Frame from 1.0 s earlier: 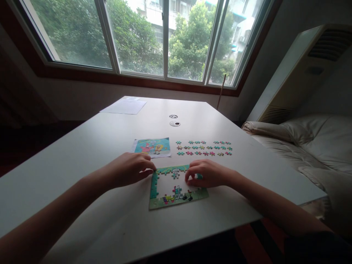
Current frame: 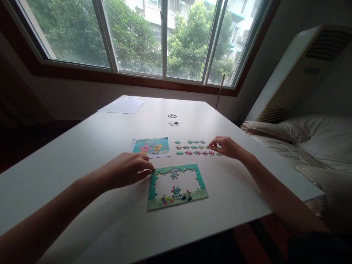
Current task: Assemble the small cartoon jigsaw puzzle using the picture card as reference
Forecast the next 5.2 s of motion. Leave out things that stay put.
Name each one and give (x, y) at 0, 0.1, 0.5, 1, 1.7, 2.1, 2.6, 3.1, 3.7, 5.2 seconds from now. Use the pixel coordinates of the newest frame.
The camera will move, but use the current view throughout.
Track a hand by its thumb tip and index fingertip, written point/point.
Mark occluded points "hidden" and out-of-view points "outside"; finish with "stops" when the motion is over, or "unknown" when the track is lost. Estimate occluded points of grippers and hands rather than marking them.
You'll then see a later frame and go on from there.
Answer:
pink and teal jigsaw piece: (197, 153) (197, 153) (196, 154) (198, 156) (200, 157) (199, 157) (200, 157) (179, 177) (175, 185) (176, 184)
left hand: (149, 171)/(155, 174) (149, 171)/(155, 174) (149, 172)/(155, 174) (148, 172)/(154, 174) (148, 172)/(154, 174) (148, 172)/(154, 175) (149, 172)/(154, 175) (149, 172)/(154, 175) (148, 172)/(153, 174) (160, 191)/(175, 191)
right hand: (211, 148)/(209, 148) (208, 149)/(206, 150) (201, 155)/(201, 155) (200, 158)/(200, 158) (204, 157)/(201, 153) (203, 160)/(200, 157) (203, 160)/(203, 158) (183, 178)/(182, 174) (178, 186)/(178, 180) (184, 180)/(177, 181)

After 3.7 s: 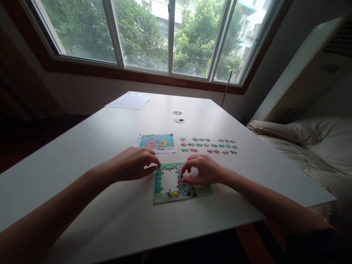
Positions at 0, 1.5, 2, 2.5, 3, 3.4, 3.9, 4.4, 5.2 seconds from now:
teal jigsaw piece: (221, 140) (221, 140) (221, 140) (221, 140) (221, 140) (221, 140) (223, 139) (218, 136) (184, 162)
left hand: (154, 167)/(159, 169) (166, 186)/(180, 186) (156, 167)/(162, 167) (155, 167)/(161, 169) (154, 168)/(160, 169) (155, 167)/(161, 169) (155, 167)/(162, 169) (156, 167)/(161, 169) (180, 167)/(179, 170)
right hand: (183, 182)/(183, 176) (189, 176)/(183, 177) (205, 172)/(200, 162) (206, 173)/(201, 164) (232, 142)/(231, 142) (238, 145)/(238, 146) (224, 140)/(223, 139) (218, 138)/(219, 138) (187, 161)/(183, 158)

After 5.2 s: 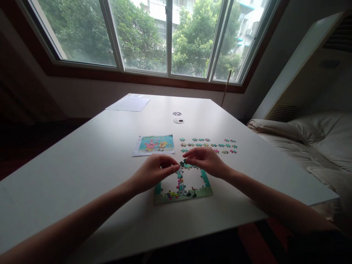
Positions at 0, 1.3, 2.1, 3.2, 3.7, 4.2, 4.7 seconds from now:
teal jigsaw piece: (183, 164) (182, 165) (184, 166) (184, 173) stops
left hand: (180, 168)/(178, 171) (179, 166)/(179, 169) (181, 168)/(181, 170) (172, 174)/(177, 177) (173, 174)/(177, 177) (169, 170)/(174, 171) (158, 168)/(160, 172)
right hand: (186, 162)/(183, 158) (186, 166)/(189, 163) (186, 174)/(188, 163) (186, 177)/(187, 169) (185, 174)/(185, 170) (191, 173)/(188, 169) (211, 168)/(208, 163)

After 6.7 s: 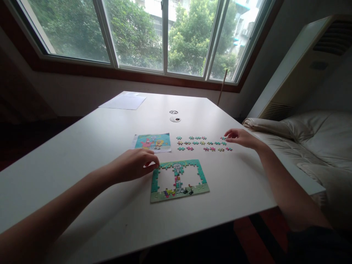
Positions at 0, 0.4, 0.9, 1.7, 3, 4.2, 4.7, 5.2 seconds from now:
teal and yellow jigsaw piece: (225, 139) (188, 154) (181, 159) (184, 156) (182, 178) stops
left hand: (155, 167)/(158, 170) (175, 165)/(175, 167) (179, 162)/(178, 165) (170, 163)/(169, 167) (169, 179)/(180, 181) (152, 171)/(156, 167) stops
right hand: (225, 141)/(225, 138) (190, 154)/(192, 151) (184, 161)/(186, 159) (191, 159)/(190, 159) (188, 178)/(186, 178) (203, 171)/(198, 162) (230, 140)/(228, 140) (236, 143)/(231, 140)

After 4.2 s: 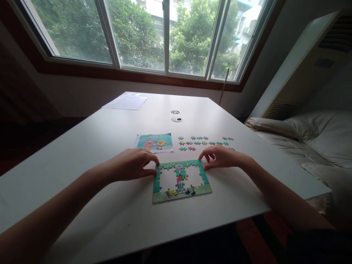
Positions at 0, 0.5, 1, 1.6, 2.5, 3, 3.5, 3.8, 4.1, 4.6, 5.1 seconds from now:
teal and red jigsaw piece: (231, 139) (231, 139) (231, 139) (232, 139) (232, 139) (232, 139) (232, 138) (231, 136) (217, 136) (204, 145) (180, 171)
left hand: (154, 171)/(158, 167) (154, 171)/(158, 167) (154, 171)/(158, 167) (154, 171)/(158, 167) (154, 171)/(158, 167) (154, 171)/(158, 167) (154, 171)/(158, 167) (154, 171)/(158, 167) (154, 171)/(158, 167) (155, 171)/(158, 166) (177, 172)/(176, 174)
right hand: (205, 171)/(200, 162) (232, 140)/(230, 140) (238, 143)/(233, 140) (236, 141)/(232, 138) (233, 140)/(232, 139) (233, 140)/(232, 139) (233, 140)/(234, 139) (232, 139)/(233, 138) (219, 137)/(217, 135) (206, 145)/(205, 143) (183, 172)/(182, 169)

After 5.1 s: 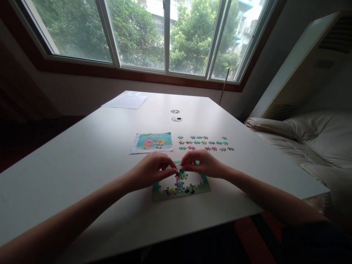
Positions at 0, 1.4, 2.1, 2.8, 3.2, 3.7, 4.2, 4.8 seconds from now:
teal and red jigsaw piece: (180, 169) (178, 161) (173, 159) (173, 172) (173, 171) (173, 172) (174, 172) (164, 172)
left hand: (176, 170)/(175, 173) (174, 166)/(175, 161) (168, 163)/(170, 158) (170, 173)/(171, 171) (168, 173)/(170, 169) (170, 173)/(171, 171) (171, 173)/(171, 171) (164, 173)/(162, 170)
right hand: (182, 171)/(182, 168) (180, 169)/(182, 161) (186, 161)/(185, 160) (181, 173)/(176, 170) (181, 173)/(174, 171) (181, 173)/(174, 171) (181, 173)/(174, 171) (183, 171)/(177, 168)

